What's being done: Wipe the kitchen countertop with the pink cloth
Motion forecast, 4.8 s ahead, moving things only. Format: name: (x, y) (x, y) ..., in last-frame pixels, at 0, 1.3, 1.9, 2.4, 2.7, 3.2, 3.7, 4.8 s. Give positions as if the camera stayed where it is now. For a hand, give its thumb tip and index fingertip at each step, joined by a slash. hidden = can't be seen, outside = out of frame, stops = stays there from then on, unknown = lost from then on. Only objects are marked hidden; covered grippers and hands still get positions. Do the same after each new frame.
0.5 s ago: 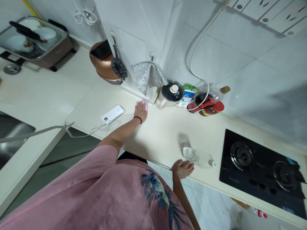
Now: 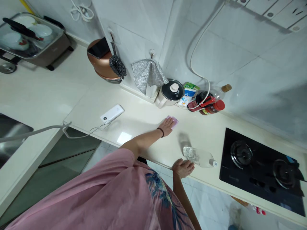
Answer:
pink cloth: (172, 121) (155, 139) (158, 150) (147, 143) (132, 126) (169, 140) (139, 106) (130, 96)
left hand: (171, 130)/(174, 122) (152, 148)/(157, 139) (152, 158)/(161, 156) (143, 152)/(151, 148) (134, 134)/(133, 124) (166, 149)/(173, 142) (143, 113)/(139, 106) (151, 111)/(148, 106)

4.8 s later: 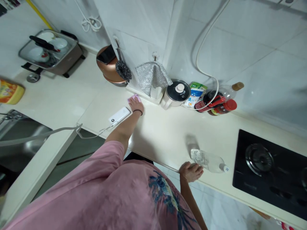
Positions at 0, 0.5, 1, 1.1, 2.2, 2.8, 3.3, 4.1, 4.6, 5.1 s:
pink cloth: (135, 98) (166, 126) (138, 117) (132, 123) (133, 124) (149, 140) (152, 114) (172, 136) (129, 124) (127, 125)
clear plastic bottle with white cap: (209, 161) (209, 161) (209, 161) (209, 161) (209, 161) (209, 161) (209, 161) (209, 161) (207, 161) (178, 150)
left hand: (156, 112)/(153, 108) (164, 134)/(167, 126) (140, 125)/(139, 116) (133, 130)/(132, 122) (134, 131)/(133, 123) (147, 150)/(153, 142) (153, 122)/(153, 114) (168, 146)/(173, 137) (132, 132)/(130, 123) (130, 132)/(128, 124)
right hand: (190, 163)/(196, 162) (190, 163)/(195, 162) (189, 163)/(195, 160) (188, 163)/(194, 160) (190, 163)/(196, 161) (189, 163)/(197, 162) (189, 163)/(195, 162) (190, 163)/(196, 163) (195, 162)/(213, 167) (177, 153)/(183, 143)

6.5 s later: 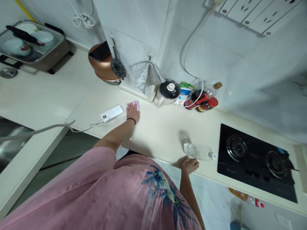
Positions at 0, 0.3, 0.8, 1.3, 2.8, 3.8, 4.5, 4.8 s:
pink cloth: (134, 106) (156, 116) (183, 112) (193, 126) (178, 145) (173, 151) (116, 127) (155, 133)
left hand: (143, 114)/(142, 108) (157, 123)/(157, 116) (182, 117)/(186, 110) (190, 133)/(196, 129) (174, 153)/(181, 148) (170, 159)/(177, 152) (123, 134)/(118, 126) (153, 144)/(157, 135)
right hand: (184, 155)/(191, 154) (186, 156)/(194, 156) (183, 155)/(187, 155) (186, 156)/(190, 155) (188, 157)/(193, 159) (188, 157)/(195, 158) stops

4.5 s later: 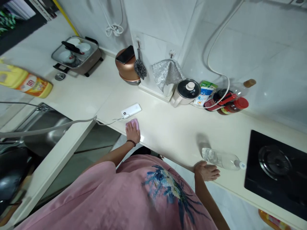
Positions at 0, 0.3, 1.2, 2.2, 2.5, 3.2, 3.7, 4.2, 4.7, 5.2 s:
pink cloth: (134, 124) (170, 134) (146, 113) (151, 100) (152, 100) (171, 122) (152, 125) (171, 137) (136, 123) (180, 142)
left hand: (139, 131)/(135, 123) (168, 144)/(172, 135) (149, 119)/(147, 111) (161, 109)/(159, 102) (169, 112)/(168, 107) (169, 130)/(172, 123) (153, 134)/(153, 125) (167, 146)/(173, 139) (138, 131)/(135, 123) (176, 150)/(181, 143)
right hand: (206, 163)/(216, 166) (206, 162)/(216, 164) (202, 161)/(211, 162) (206, 163)/(217, 165) stops

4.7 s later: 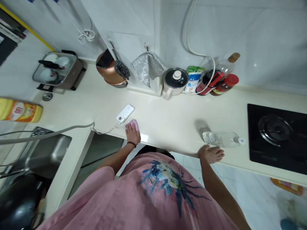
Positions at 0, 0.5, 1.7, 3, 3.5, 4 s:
pink cloth: (133, 125) (181, 133) (132, 123) (146, 121) (159, 113) (167, 112)
clear plastic bottle with white cap: (222, 139) (222, 139) (220, 131) (221, 135) stops
left hand: (138, 131)/(133, 125) (178, 141)/(182, 133) (137, 128)/(132, 122) (151, 128)/(147, 120) (163, 120)/(163, 112) (168, 120)/(169, 111)
right hand: (209, 147)/(220, 147) (209, 147)/(220, 147) (213, 131)/(227, 127) (210, 137)/(229, 133) (192, 147)/(198, 142) (193, 145)/(202, 138)

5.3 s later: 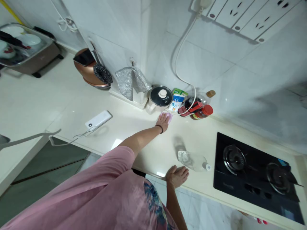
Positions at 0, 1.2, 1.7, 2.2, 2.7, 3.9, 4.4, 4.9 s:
pink cloth: (167, 117) (177, 145) (155, 117) (165, 150) (121, 114) (122, 140) (153, 145) (108, 136)
left hand: (167, 125)/(168, 117) (174, 154)/(179, 148) (162, 129)/(161, 124) (161, 159)/(167, 153) (128, 123)/(126, 115) (123, 150)/(124, 139) (150, 155)/(156, 147) (108, 144)/(109, 134)

